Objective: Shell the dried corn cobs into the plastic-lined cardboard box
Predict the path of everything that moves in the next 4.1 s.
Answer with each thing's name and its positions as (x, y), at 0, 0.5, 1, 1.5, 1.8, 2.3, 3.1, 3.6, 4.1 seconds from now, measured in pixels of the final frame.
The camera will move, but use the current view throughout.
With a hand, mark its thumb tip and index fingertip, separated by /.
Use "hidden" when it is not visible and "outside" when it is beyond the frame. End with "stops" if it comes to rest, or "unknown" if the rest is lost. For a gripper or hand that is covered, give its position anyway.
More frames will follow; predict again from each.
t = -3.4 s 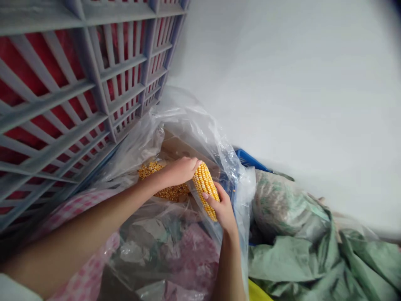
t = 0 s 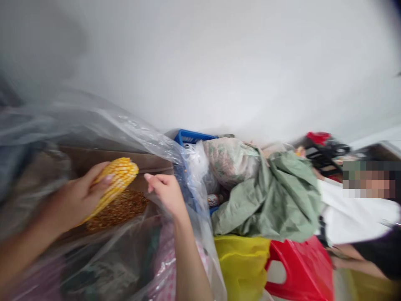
yellow dried corn cob: (108, 188) (109, 190) (106, 189) (115, 191) (118, 192) (114, 198) (117, 191) (118, 189) (121, 193)
thin metal pick with green handle: (143, 174) (138, 174) (143, 169) (147, 176) (150, 181) (151, 178) (152, 183) (153, 184) (148, 182)
left hand: (110, 178)/(112, 167) (109, 173)/(115, 167) (105, 168)/(114, 167) (115, 177)/(120, 171) (118, 178)/(122, 175) (115, 176)/(121, 176) (117, 177)/(119, 174) (118, 178)/(119, 172) (120, 179)/(122, 175)
right hand: (148, 176)/(151, 193) (141, 174)/(143, 191) (146, 169)/(147, 189) (150, 174)/(152, 193) (155, 174)/(152, 195) (154, 174)/(151, 193) (153, 177)/(154, 196) (154, 177)/(156, 196) (151, 178)/(148, 198)

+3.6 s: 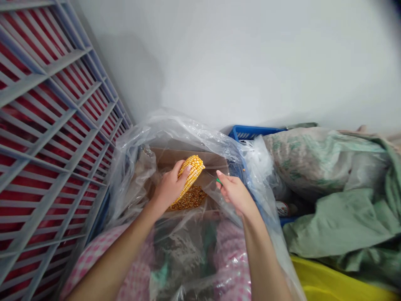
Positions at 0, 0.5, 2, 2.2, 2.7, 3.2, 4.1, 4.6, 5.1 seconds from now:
thin metal pick with green handle: (216, 176) (210, 174) (214, 177) (215, 176) (214, 178) (205, 171) (216, 175) (214, 169) (214, 175)
right hand: (216, 170)/(219, 188) (213, 171)/(211, 189) (215, 170)/(217, 189) (216, 170)/(218, 188) (215, 172)/(216, 190) (209, 169)/(206, 187) (219, 171)/(223, 189) (217, 166)/(215, 184) (216, 172)/(220, 190)

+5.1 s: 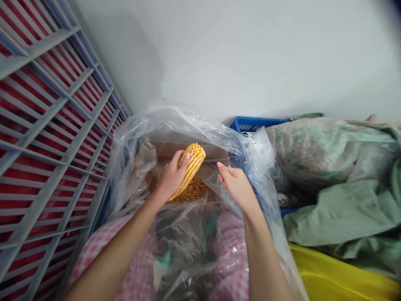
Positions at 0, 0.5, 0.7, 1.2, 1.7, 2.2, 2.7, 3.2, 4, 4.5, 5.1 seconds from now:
thin metal pick with green handle: (216, 167) (218, 168) (218, 169) (210, 165) (214, 168) (208, 168) (208, 163) (210, 165) (202, 165) (209, 172) (199, 169)
left hand: (188, 156)/(189, 155) (188, 156)/(189, 155) (189, 158)/(191, 156) (188, 158)/(189, 159) (188, 157)/(189, 156) (186, 158)/(187, 158) (181, 153)/(184, 153) (183, 154)/(185, 154) (181, 152)/(185, 155) (193, 161)/(192, 157) (184, 156)/(186, 159)
right hand: (218, 164)/(222, 182) (220, 163)/(224, 183) (219, 164)/(223, 182) (214, 162)/(212, 180) (216, 164)/(219, 183) (211, 166)/(204, 182) (212, 162)/(214, 180) (212, 164)/(216, 184) (204, 169)/(206, 186) (211, 172)/(219, 189) (202, 172)/(199, 185)

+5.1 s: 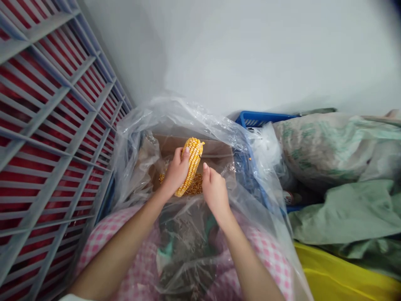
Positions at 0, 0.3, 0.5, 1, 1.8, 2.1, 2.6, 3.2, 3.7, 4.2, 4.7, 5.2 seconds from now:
left hand: (187, 150)/(189, 153) (188, 148)/(189, 150) (185, 148)/(188, 150) (191, 149)/(191, 148) (187, 148)/(191, 152) (183, 145)/(186, 146) (188, 147)/(190, 148) (192, 152)/(193, 153) (184, 149)/(186, 149) (182, 145)/(184, 146) stops
right hand: (206, 166)/(202, 180) (209, 164)/(211, 180) (202, 170)/(203, 180) (213, 164)/(215, 182) (208, 161)/(204, 174) (210, 164)/(217, 181) (210, 166)/(220, 184) (209, 169)/(218, 186) (200, 169)/(197, 183) (205, 165)/(212, 182) (207, 166)/(215, 183) (206, 169)/(215, 186)

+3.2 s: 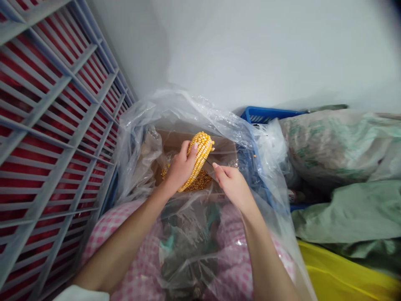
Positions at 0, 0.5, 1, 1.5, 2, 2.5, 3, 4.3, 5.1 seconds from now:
thin metal pick with green handle: (211, 165) (201, 164) (208, 160) (208, 162) (207, 165) (208, 168) (205, 164) (203, 164) (205, 170)
left hand: (196, 147)/(196, 148) (188, 144)/(190, 144) (186, 140)/(188, 141) (190, 142)/(191, 141) (190, 142)/(191, 141) (197, 148)/(195, 144) (190, 147)/(193, 149) (183, 136)/(190, 138) (194, 146)/(195, 141)
right hand: (213, 165)/(222, 182) (204, 164)/(200, 179) (210, 161)/(216, 178) (211, 162)/(219, 180) (210, 165)/(219, 183) (211, 169)/(222, 185) (207, 167)/(204, 181) (206, 165)/(211, 182) (207, 170)/(215, 184)

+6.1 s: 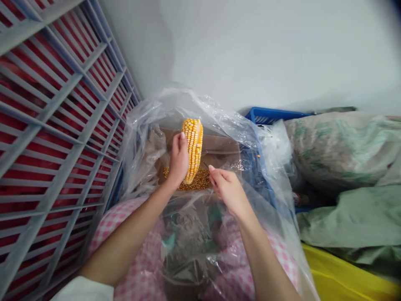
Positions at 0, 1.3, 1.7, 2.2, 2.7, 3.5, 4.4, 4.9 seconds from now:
thin metal pick with green handle: (207, 166) (203, 170) (202, 168) (203, 165) (200, 168) (200, 171) (205, 167) (202, 171)
left hand: (182, 135)/(187, 137) (197, 145)/(192, 136) (189, 138)/(191, 140) (176, 131)/(183, 135) (179, 131)/(185, 136) (188, 140)/(191, 140) (183, 138)/(192, 142) (184, 134)/(190, 138)
right hand: (210, 168)/(216, 185) (205, 170)/(209, 187) (206, 169)/(206, 186) (206, 167)/(210, 184) (202, 169)/(209, 187) (203, 172)/(206, 188) (208, 169)/(210, 186) (204, 172)/(211, 189)

